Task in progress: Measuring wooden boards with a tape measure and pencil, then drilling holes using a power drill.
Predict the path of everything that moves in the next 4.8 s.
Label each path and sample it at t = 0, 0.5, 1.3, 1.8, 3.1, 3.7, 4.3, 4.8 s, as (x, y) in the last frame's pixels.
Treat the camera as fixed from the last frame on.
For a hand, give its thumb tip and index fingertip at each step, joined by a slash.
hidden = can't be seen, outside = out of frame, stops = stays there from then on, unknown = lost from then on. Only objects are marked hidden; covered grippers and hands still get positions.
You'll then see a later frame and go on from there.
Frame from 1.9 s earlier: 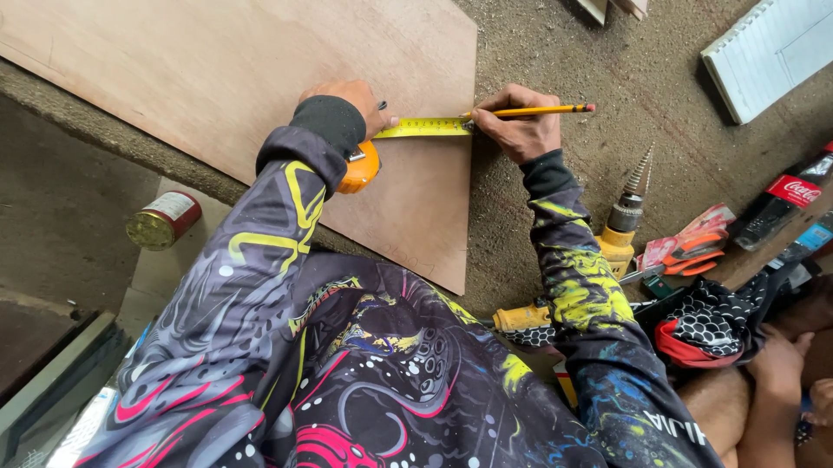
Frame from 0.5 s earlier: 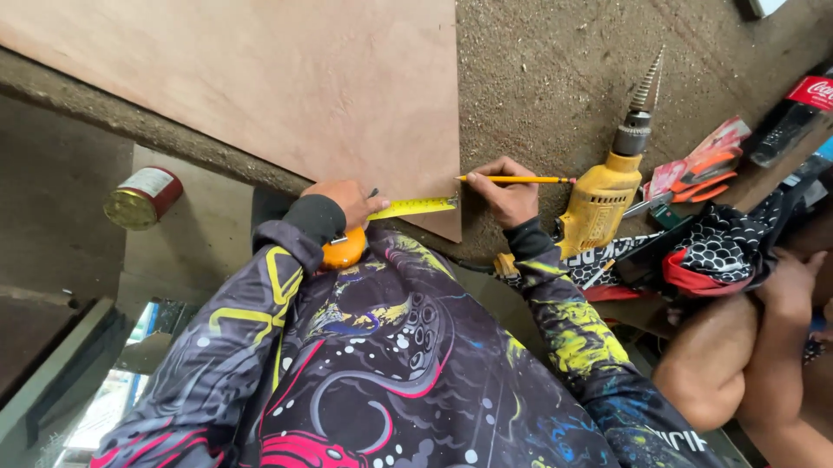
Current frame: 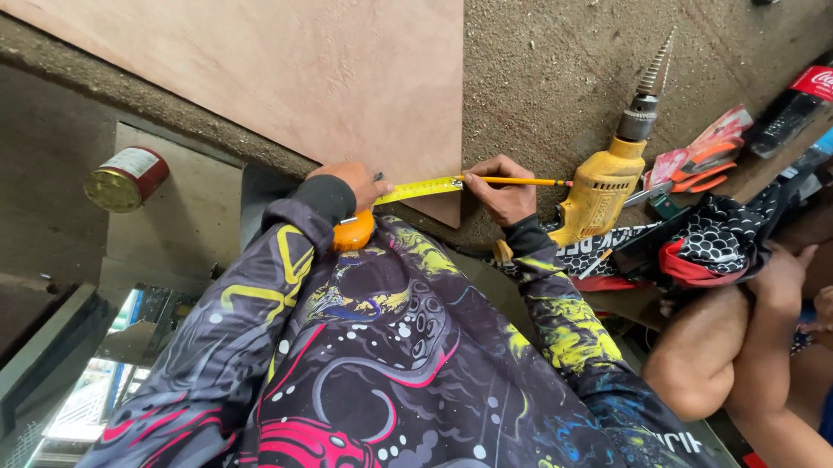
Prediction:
orange tape measure: (351, 230) (352, 228) (315, 193) (314, 192) (551, 32) stops
yellow pencil: (517, 181) (511, 180) (513, 182) (513, 184) (584, 139) stops
yellow power drill: (604, 186) (604, 186) (604, 186) (604, 186) (571, 292) (464, 328) (458, 318) (454, 306)
angled plywood board: (273, 78) (273, 78) (273, 78) (273, 78) outside outside stops
left hand: (392, 181)/(367, 201) (394, 179)/(362, 198) (364, 129)/(354, 178) (366, 128)/(352, 174) (444, 188)/(452, 143) (455, 181)/(450, 138) (452, 176)/(449, 142) (425, 163)/(454, 137)
right hand: (464, 175)/(471, 171) (463, 177)/(466, 175) (465, 178)/(468, 175) (464, 178)/(469, 177) (541, 351)/(562, 305) (450, 423)/(508, 361) (441, 425)/(501, 344) (450, 407)/(484, 316)

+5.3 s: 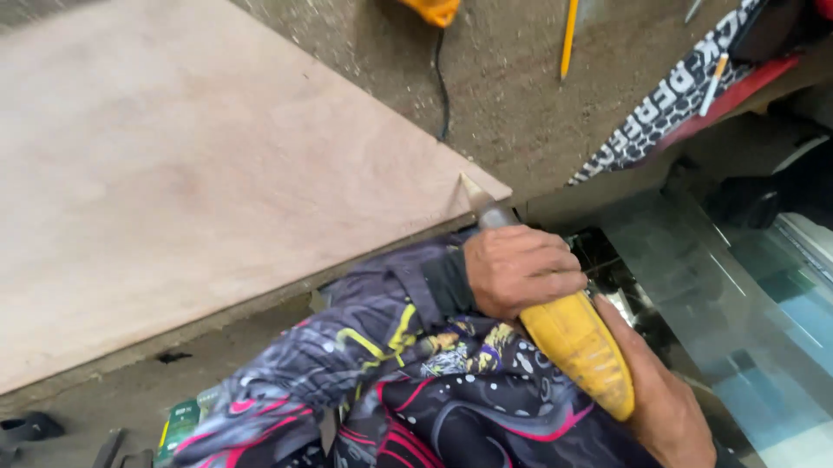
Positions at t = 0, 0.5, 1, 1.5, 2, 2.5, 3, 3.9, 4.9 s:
yellow power drill: (560, 319) (571, 307) (571, 293) (577, 285) (582, 277) (703, 284) (534, 255) (501, 233) (396, 223)
angled plywood board: (195, 182) (195, 182) (195, 182) (195, 182) (195, 182) (113, 223) (120, 218) (151, 210) (151, 210)
left hand: (552, 305)/(582, 281) (564, 264)/(577, 262) (559, 240)/(572, 238) (562, 234)/(571, 230) (500, 265)/(490, 195) (305, 85)/(151, 19) (351, 118)/(210, 50) (337, 109)/(204, 51) (400, 406)/(424, 294)
right hand: (575, 388)/(606, 296) (596, 388)/(613, 280) (601, 378)/(612, 263) (629, 363)/(616, 255) (695, 358)/(620, 257) (748, 411)/(798, 274) (660, 401)/(599, 228) (616, 377)/(553, 190) (532, 327)/(480, 218)

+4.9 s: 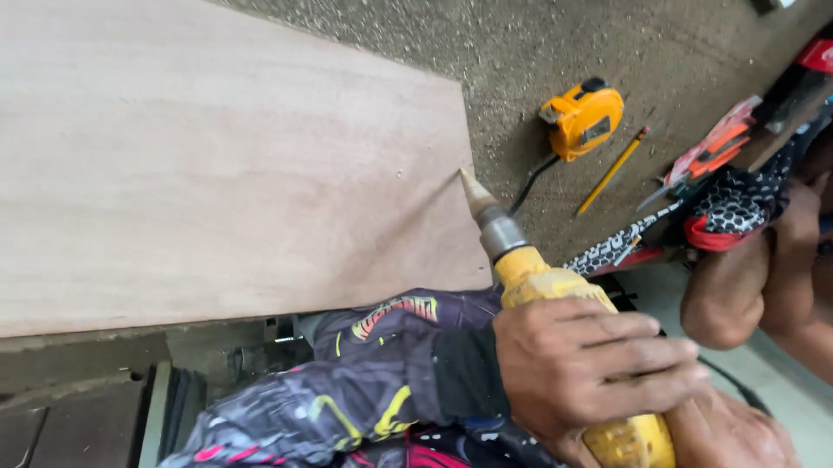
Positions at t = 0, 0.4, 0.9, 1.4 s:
yellow power drill: (553, 296) (554, 286) (558, 273) (560, 280)
left hand: (641, 457)/(704, 377) (636, 375)/(670, 341) (645, 360)/(683, 314) (646, 406)/(674, 324)
right hand: (641, 404)/(635, 317) (687, 371)/(636, 328) (686, 347)/(647, 317) (678, 359)/(637, 320)

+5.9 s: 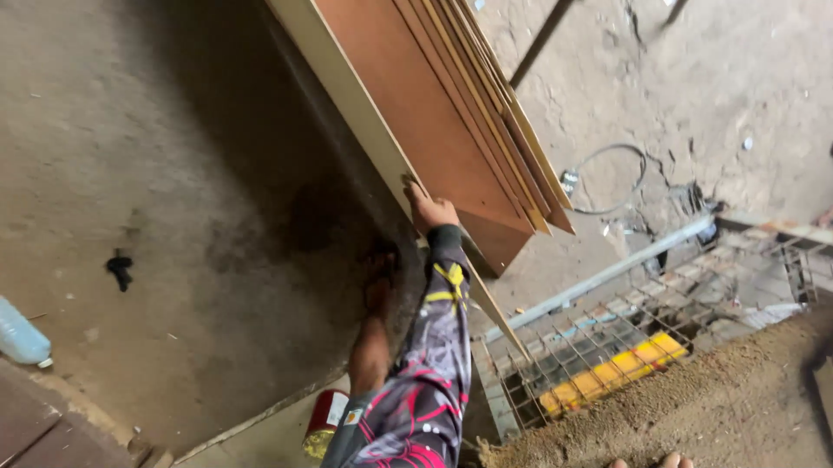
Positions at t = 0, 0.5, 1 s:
angled plywood board: (358, 110) (377, 110) (393, 116)
left hand: (435, 201)/(411, 180) (469, 186)/(438, 165) (431, 255)/(413, 219)

